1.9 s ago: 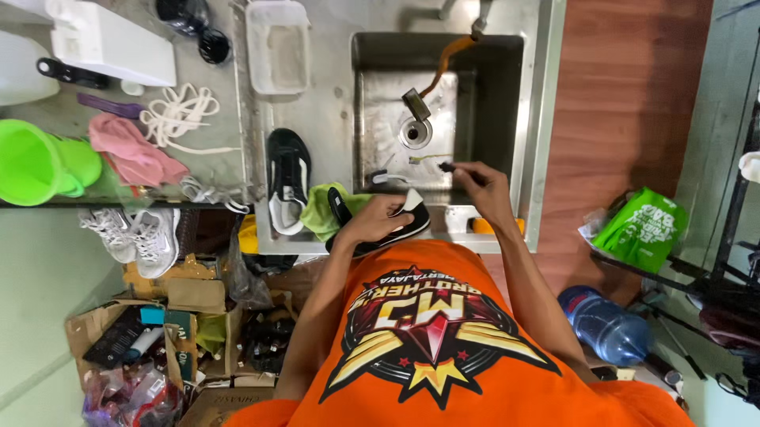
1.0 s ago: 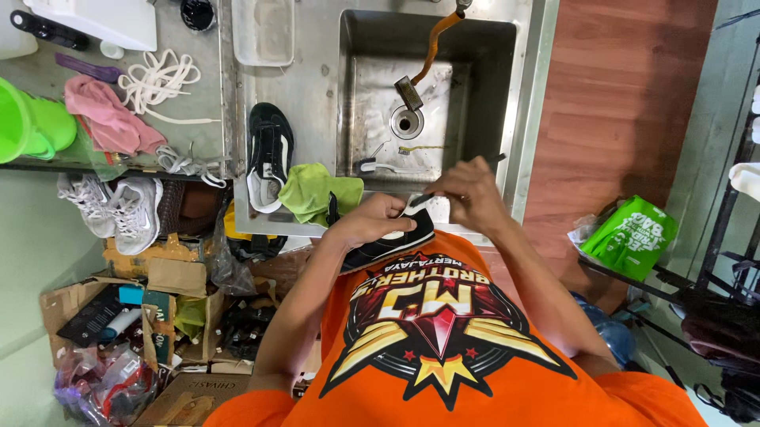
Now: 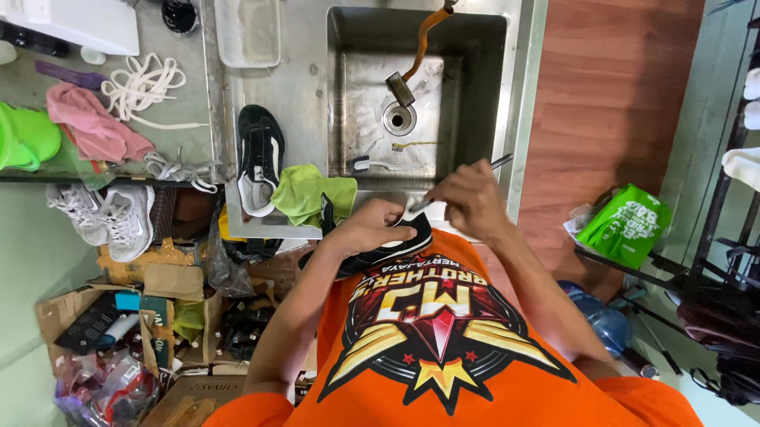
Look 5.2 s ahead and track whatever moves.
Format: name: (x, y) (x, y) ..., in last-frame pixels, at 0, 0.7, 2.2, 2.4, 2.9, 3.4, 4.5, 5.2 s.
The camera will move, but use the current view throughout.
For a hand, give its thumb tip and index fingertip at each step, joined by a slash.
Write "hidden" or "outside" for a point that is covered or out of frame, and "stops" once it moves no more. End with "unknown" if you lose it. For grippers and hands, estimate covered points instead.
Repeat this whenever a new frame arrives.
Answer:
black sneaker with white stripe: (378, 246) (377, 245) (355, 220) (352, 216) (352, 226) (367, 223) (393, 219) (378, 215)
black toothbrush: (463, 183) (457, 185) (408, 162) (400, 184) (410, 183) (439, 166) (488, 170) (478, 175)
left hand: (420, 237)/(417, 234) (424, 241)/(409, 240) (373, 250)/(370, 238) (364, 251)/(360, 238) (360, 267)/(349, 256) (382, 255)/(376, 243) (422, 234)/(430, 216) (425, 232)/(417, 219)
right hand: (448, 200)/(431, 201) (449, 200)/(426, 205) (414, 164)/(392, 180) (408, 184)/(382, 200) (393, 190)/(380, 202) (428, 187)/(403, 195) (467, 192)/(440, 204) (462, 187)/(430, 198)

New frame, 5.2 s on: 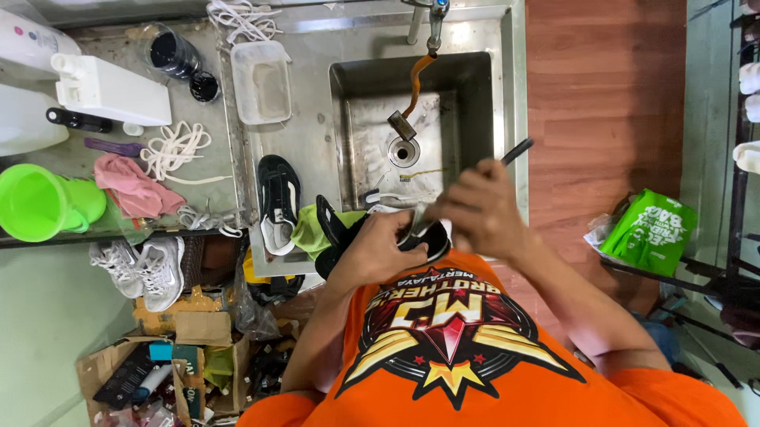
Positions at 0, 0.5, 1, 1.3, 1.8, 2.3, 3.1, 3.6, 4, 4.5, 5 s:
black sneaker with white stripe: (386, 241) (380, 241) (381, 236) (383, 244) (391, 248) (392, 255) (397, 245) (407, 241) (410, 235) (423, 231) (417, 221)
black toothbrush: (469, 193) (756, 354) outside (465, 177) (473, 198) (473, 205) (480, 188) (491, 182) (503, 186) stops
left hand: (431, 251)/(423, 241) (420, 258)/(417, 245) (415, 259)/(406, 248) (427, 256)/(410, 251) (441, 254)/(425, 252) (444, 264)/(425, 262) (439, 261)/(436, 243) (428, 263)/(419, 257) (427, 267)/(413, 260) (443, 279)/(427, 271) (441, 275)/(415, 273)
right hand: (456, 206)/(429, 219) (532, 308)/(521, 363) (597, 200)/(583, 248) (443, 197)/(442, 217) (454, 209)/(439, 227) (460, 216)/(445, 239) (466, 207)/(447, 218) (481, 188)/(454, 209) (492, 199)/(455, 218) (491, 207)/(457, 225) (499, 206)/(470, 218)

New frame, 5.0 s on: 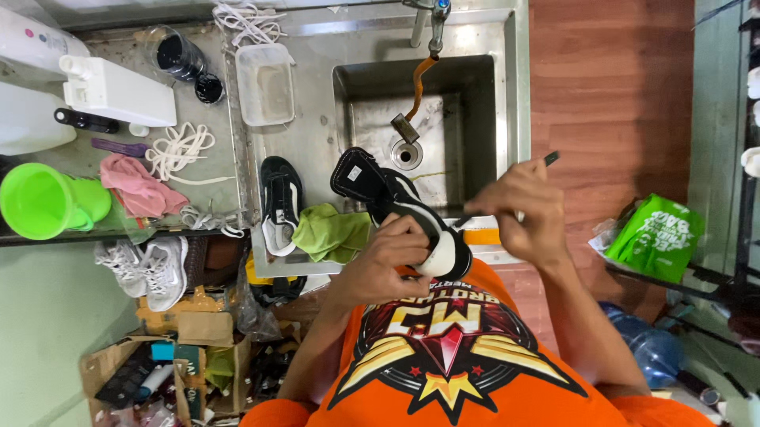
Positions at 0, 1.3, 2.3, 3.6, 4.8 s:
black sneaker with white stripe: (416, 223) (384, 248) (377, 257) (380, 248) (412, 242)
black toothbrush: (505, 192) (487, 206) (490, 208) (512, 176) (496, 214)
left hand: (439, 277)/(413, 274) (440, 250)/(433, 241) (452, 270)/(441, 261) (436, 256)/(437, 246) (434, 277)/(430, 267)
right hand: (498, 208)/(469, 220) (472, 225)/(450, 222) (484, 216)/(453, 235) (474, 219)/(456, 217) (495, 226)/(464, 226)

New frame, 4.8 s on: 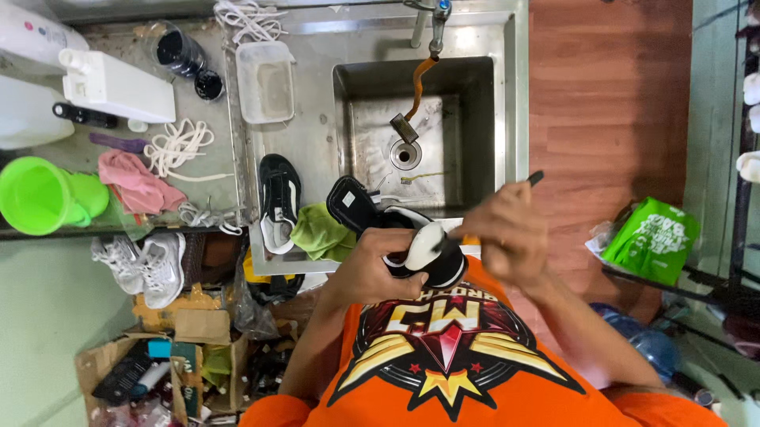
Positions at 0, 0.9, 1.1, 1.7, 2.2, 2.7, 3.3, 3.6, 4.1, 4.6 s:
black sneaker with white stripe: (406, 240) (428, 245) (419, 249) (177, 239) (159, 261) (229, 247) (229, 258) (230, 267) (185, 254) (227, 245)
black toothbrush: (489, 213) (493, 186) (494, 167) (392, 218) hidden hidden hidden hidden hidden hidden
green cloth: (322, 232) (322, 232) (322, 232) (322, 232) (332, 236) (287, 226) (302, 243) (269, 263) (274, 232) (297, 202)
left hand: (427, 275)/(423, 265) (430, 304)/(416, 302) (425, 305)/(408, 300) (211, 253)/(177, 235) (195, 259)/(181, 251) (305, 271)/(298, 255) (252, 292)/(296, 243) (187, 299)/(261, 273) (180, 273)/(286, 222) (200, 219)/(274, 170)
right hand: (488, 225)/(457, 224) (486, 205)/(459, 215) (468, 183)/(450, 189) (373, 237)/(375, 223) (352, 225)/(338, 205) (284, 212)/(283, 203) (298, 237)/(297, 219) (314, 275)/(303, 237) (271, 283)/(264, 218) (292, 239)/(291, 199)

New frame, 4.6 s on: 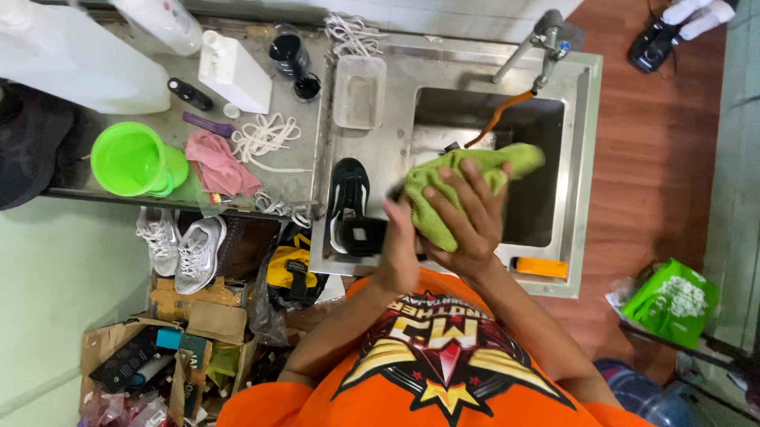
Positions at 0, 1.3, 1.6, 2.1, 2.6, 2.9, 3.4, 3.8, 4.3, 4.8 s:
black sneaker with white stripe: (386, 219) (410, 165) (431, 185) (399, 175) (364, 163) (359, 181) (410, 193) (404, 185) (395, 199) (370, 185)
black toothbrush: hidden hidden hidden hidden (475, 262) (463, 250) (478, 265) (513, 193) (562, 98) (475, 174)
green cloth: (461, 190) (456, 230) (506, 196) (445, 223) (383, 246) (395, 254) stops
left hand: (383, 189)/(435, 159) (398, 163)/(380, 135) (411, 160)/(405, 153) (358, 157)/(378, 151) (316, 148)/(320, 132) (307, 158)/(315, 149) (356, 157)/(378, 170) (386, 176)/(385, 170) (369, 191)/(377, 188) (330, 169)/(336, 166)
right hand: (437, 225)/(442, 189) (453, 246)/(449, 241) (508, 205)/(526, 173) (432, 263)/(421, 248) (373, 269)/(359, 242) (430, 252)/(425, 241) (466, 260)/(467, 258) (503, 187)/(501, 182) (531, 90)/(545, 67) (464, 186)/(461, 188)

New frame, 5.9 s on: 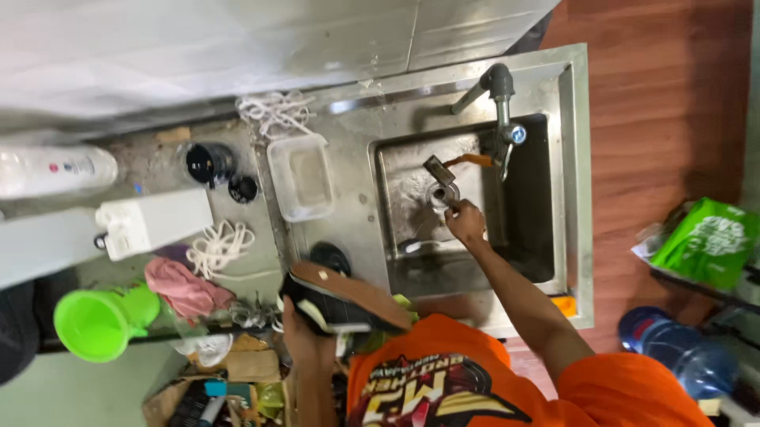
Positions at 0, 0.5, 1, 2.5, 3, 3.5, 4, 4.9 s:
black sneaker with white stripe: (342, 301) (335, 286) (314, 337) (345, 332) (370, 301) (385, 304) (384, 314) (373, 338)
black toothbrush: (457, 209) (496, 171) (408, 254) outside outside outside outside outside
left hand: (288, 298)/(304, 278) (282, 305)/(303, 279) (258, 360)/(276, 325) (314, 359)/(337, 340) (346, 338)/(360, 326) (358, 333)/(371, 323) (356, 336)/(369, 321) (354, 368)/(374, 347)
right hand: (451, 204)/(448, 188) (473, 138)/(501, 120) (413, 233)/(410, 227) (392, 404)/(377, 414) outside (407, 423)/outside (417, 425)/outside (416, 425)/outside

